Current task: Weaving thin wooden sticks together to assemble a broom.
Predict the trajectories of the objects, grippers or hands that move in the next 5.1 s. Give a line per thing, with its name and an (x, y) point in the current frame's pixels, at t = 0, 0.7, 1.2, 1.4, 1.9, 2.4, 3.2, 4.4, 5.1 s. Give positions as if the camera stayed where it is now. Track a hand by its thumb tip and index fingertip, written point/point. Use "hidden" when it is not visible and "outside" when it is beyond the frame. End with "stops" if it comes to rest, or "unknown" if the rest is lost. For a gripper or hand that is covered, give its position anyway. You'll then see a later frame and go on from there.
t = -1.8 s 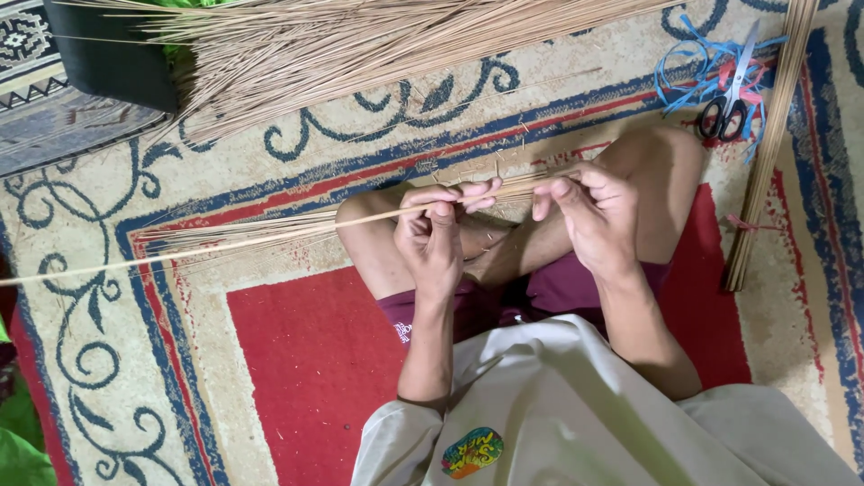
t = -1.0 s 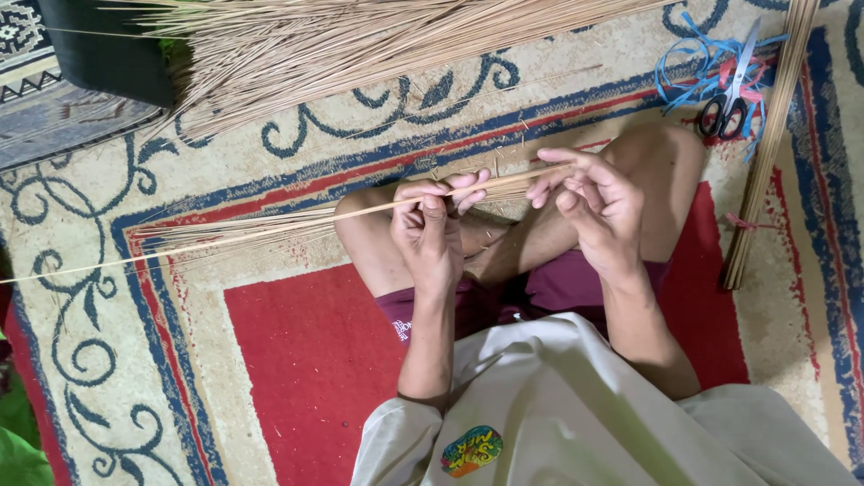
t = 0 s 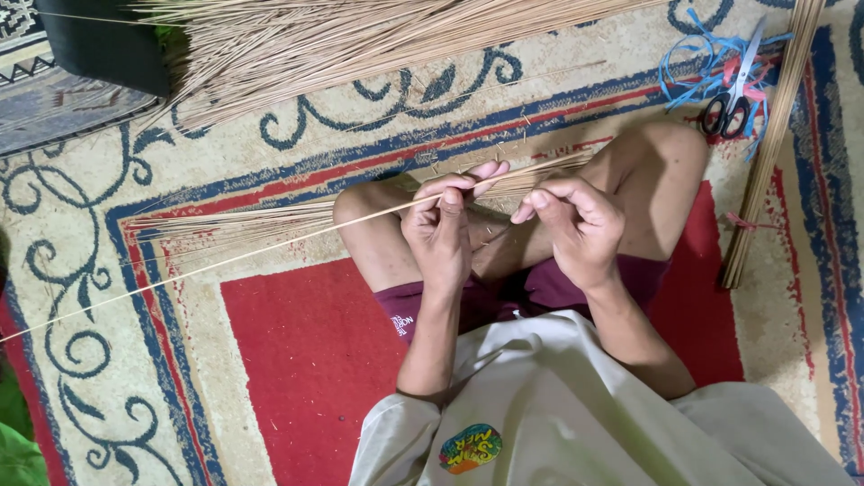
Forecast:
thin wooden stick: (294, 240) (294, 224) (295, 224) (296, 222) (303, 237) (306, 233) (305, 235) (343, 191) (328, 213)
left hand: (453, 186)/(473, 188) (443, 186)/(462, 187) (446, 184)/(460, 184) (448, 184)/(462, 184) (458, 185)/(472, 183) (456, 188)/(471, 186) (456, 186)/(470, 184) (417, 171)/(413, 159) (415, 186)/(440, 185)
right hand: (533, 191)/(526, 201) (506, 237)/(508, 254) (518, 223)/(522, 240) (529, 201)/(535, 171) (533, 169)/(521, 181) (548, 179)/(544, 140) (506, 227)/(517, 161) (626, 144)/(609, 147) (549, 168)/(541, 172)

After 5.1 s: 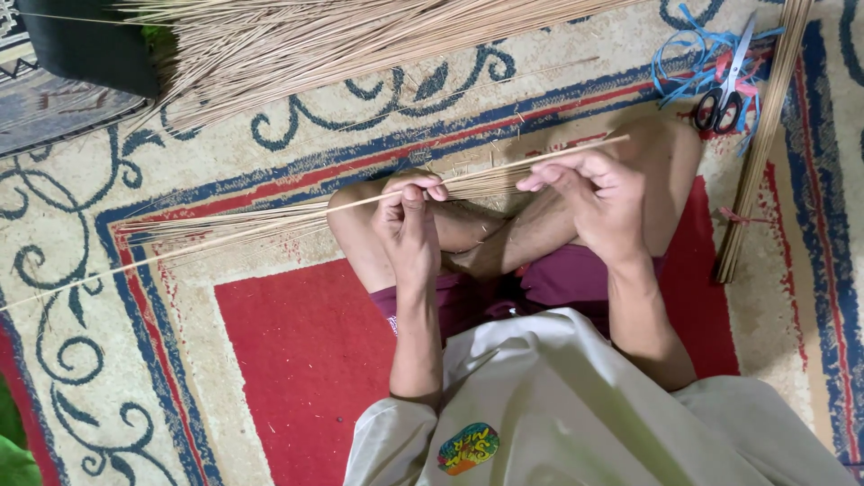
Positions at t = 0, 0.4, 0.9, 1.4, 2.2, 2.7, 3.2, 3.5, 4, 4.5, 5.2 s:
thin wooden stick: (321, 213) (327, 214) (324, 209) (325, 212) (309, 223) (290, 236) (283, 228) (283, 231) (281, 224) (292, 210) (303, 185)
left hand: (409, 186)/(435, 184) (412, 189)/(439, 185) (402, 192)/(430, 192) (407, 193)/(432, 189) (457, 186)/(476, 185) (477, 193)/(486, 183) (475, 193)/(476, 189) (489, 193)/(477, 186) (500, 194)/(489, 181) (412, 187)/(436, 175) (458, 183)/(455, 154)
right hand: (545, 165)/(537, 170) (586, 163)/(566, 157) (539, 171)/(529, 180) (545, 172)/(537, 176) (524, 182)/(519, 186) (560, 180)/(549, 177) (556, 177)/(535, 193) (540, 178)/(529, 188) (548, 172)/(538, 213) (577, 148)/(565, 183) (606, 140)/(597, 172)

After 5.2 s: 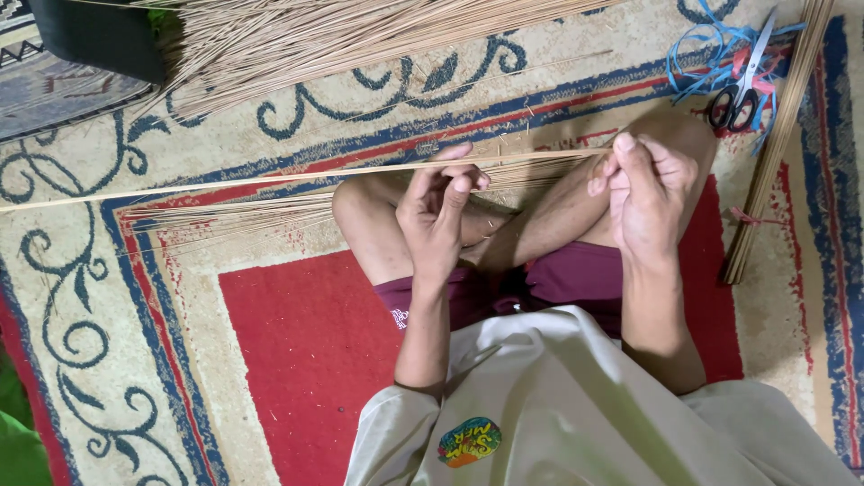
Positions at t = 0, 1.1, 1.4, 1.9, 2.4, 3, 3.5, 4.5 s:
thin wooden stick: (311, 175) (283, 183) (330, 155) (385, 104) (370, 101) stops
left hand: (468, 177)/(465, 147) (506, 162)/(522, 158) (403, 133)/(424, 128) (376, 103)/(387, 109) (386, 96)/(396, 108) (397, 95)/(406, 92) (401, 92)/(408, 92) (405, 93)/(412, 92)
right hand: (620, 136)/(609, 169) (543, 156)/(543, 184) (587, 96)/(588, 93) (606, 43)/(624, 34) (592, 52)/(644, 25) outside outside outside

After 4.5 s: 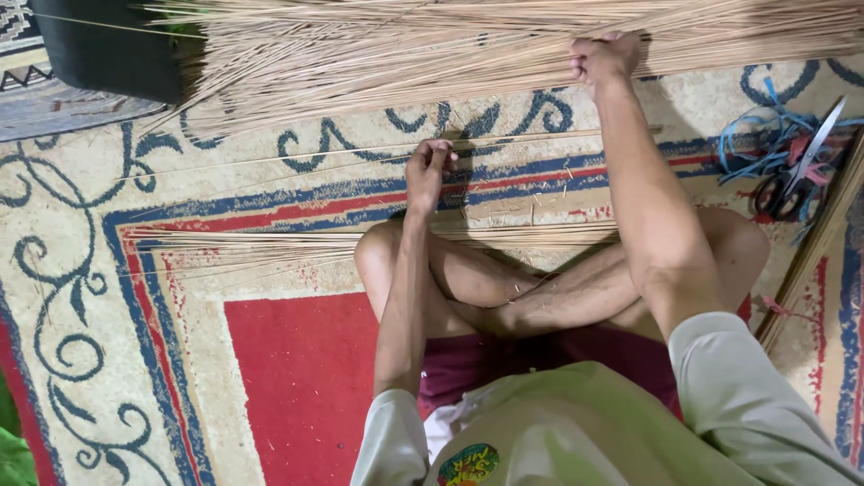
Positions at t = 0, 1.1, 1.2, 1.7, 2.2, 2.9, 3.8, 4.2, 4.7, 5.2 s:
thin wooden stick: hidden (647, 198) (645, 200) (589, 215) (566, 268) (550, 312) (534, 329) (510, 328) (504, 332) (507, 310)
left hand: (442, 145)/(450, 143) (426, 221)/(435, 210) (437, 224)/(443, 223) (498, 276)/(505, 266) (472, 287)/(513, 286) (486, 337)/(523, 318) (502, 358)/(530, 338) (474, 340)/(507, 328) (480, 344)/(513, 333) (465, 320)/(504, 319)
right hand: (575, 45)/(584, 47) (728, 175)/(728, 161) (724, 179)/(721, 164) (678, 206)/(652, 204) (607, 250)/(584, 247) (574, 292)/(551, 292) (580, 307)/(550, 311) (577, 307)/(546, 303) (587, 313)/(554, 309) (607, 291)/(598, 256)

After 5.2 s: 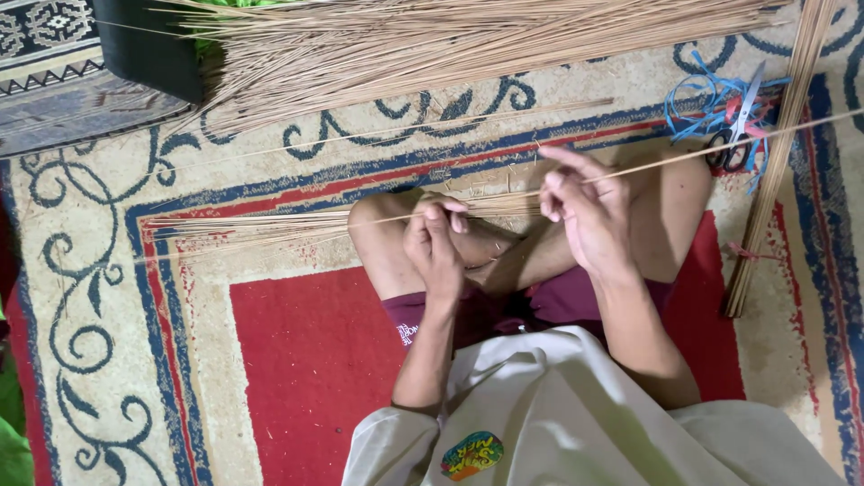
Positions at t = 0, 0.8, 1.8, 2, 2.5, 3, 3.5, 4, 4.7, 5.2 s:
thin wooden stick: (466, 203) (453, 216) (440, 208) (439, 208) (432, 201) (456, 215) (455, 219) (449, 210) (444, 210) (440, 207)
left hand: (427, 206)/(462, 208) (450, 207)/(488, 213) (438, 198)/(476, 203) (438, 198)/(475, 199) (416, 207)/(451, 189) (466, 210)/(491, 202) (502, 212)/(500, 208) (488, 210)/(486, 214) (507, 208)/(501, 207) (497, 217)/(492, 220)
right hand: (551, 179)/(541, 152) (550, 179)/(536, 164) (562, 175)/(553, 155) (559, 177)/(553, 156) (586, 168)/(575, 154) (507, 200)/(505, 226) (511, 201)/(511, 230) (524, 188)/(518, 219) (509, 196)/(509, 226) (522, 190)/(516, 221)

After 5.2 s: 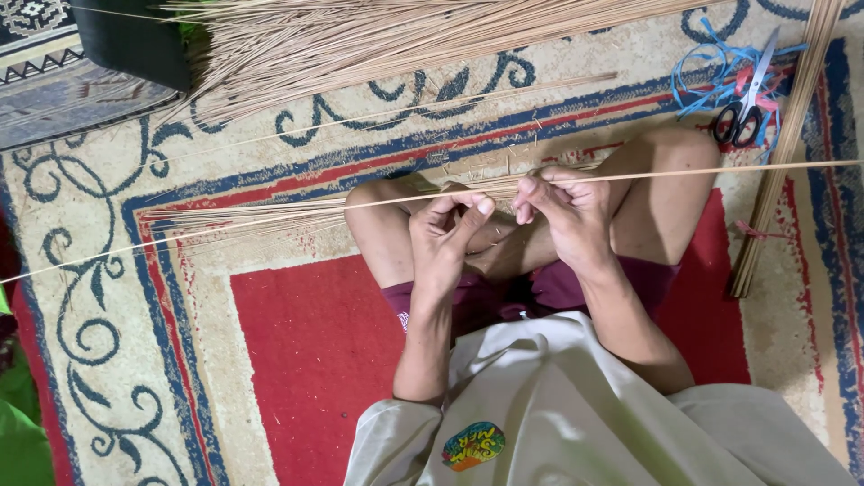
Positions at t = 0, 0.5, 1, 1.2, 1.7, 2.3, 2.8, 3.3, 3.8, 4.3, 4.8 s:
thin wooden stick: (435, 194) (433, 192) (432, 206) (439, 203) (436, 205) (451, 228) (447, 206) (437, 210) (434, 212) (436, 212) (435, 222)
left hand: (495, 204)/(489, 207) (427, 188)/(436, 192) (475, 197)/(478, 191) (474, 194)/(480, 192) (463, 195)/(474, 195) (501, 211)/(515, 214) (452, 198)/(466, 199) (454, 200)/(469, 201) (453, 202)/(468, 203) (488, 200)/(493, 200) (493, 209)/(499, 206)
right hand: (520, 175)/(514, 207) (534, 169)/(527, 196) (519, 180)/(513, 190) (506, 194)/(502, 200) (508, 198)/(499, 196) (540, 175)/(534, 188) (542, 184)/(521, 180) (502, 210)/(496, 209) (507, 215)/(496, 204) (509, 211)/(500, 212) (506, 213)/(500, 220)

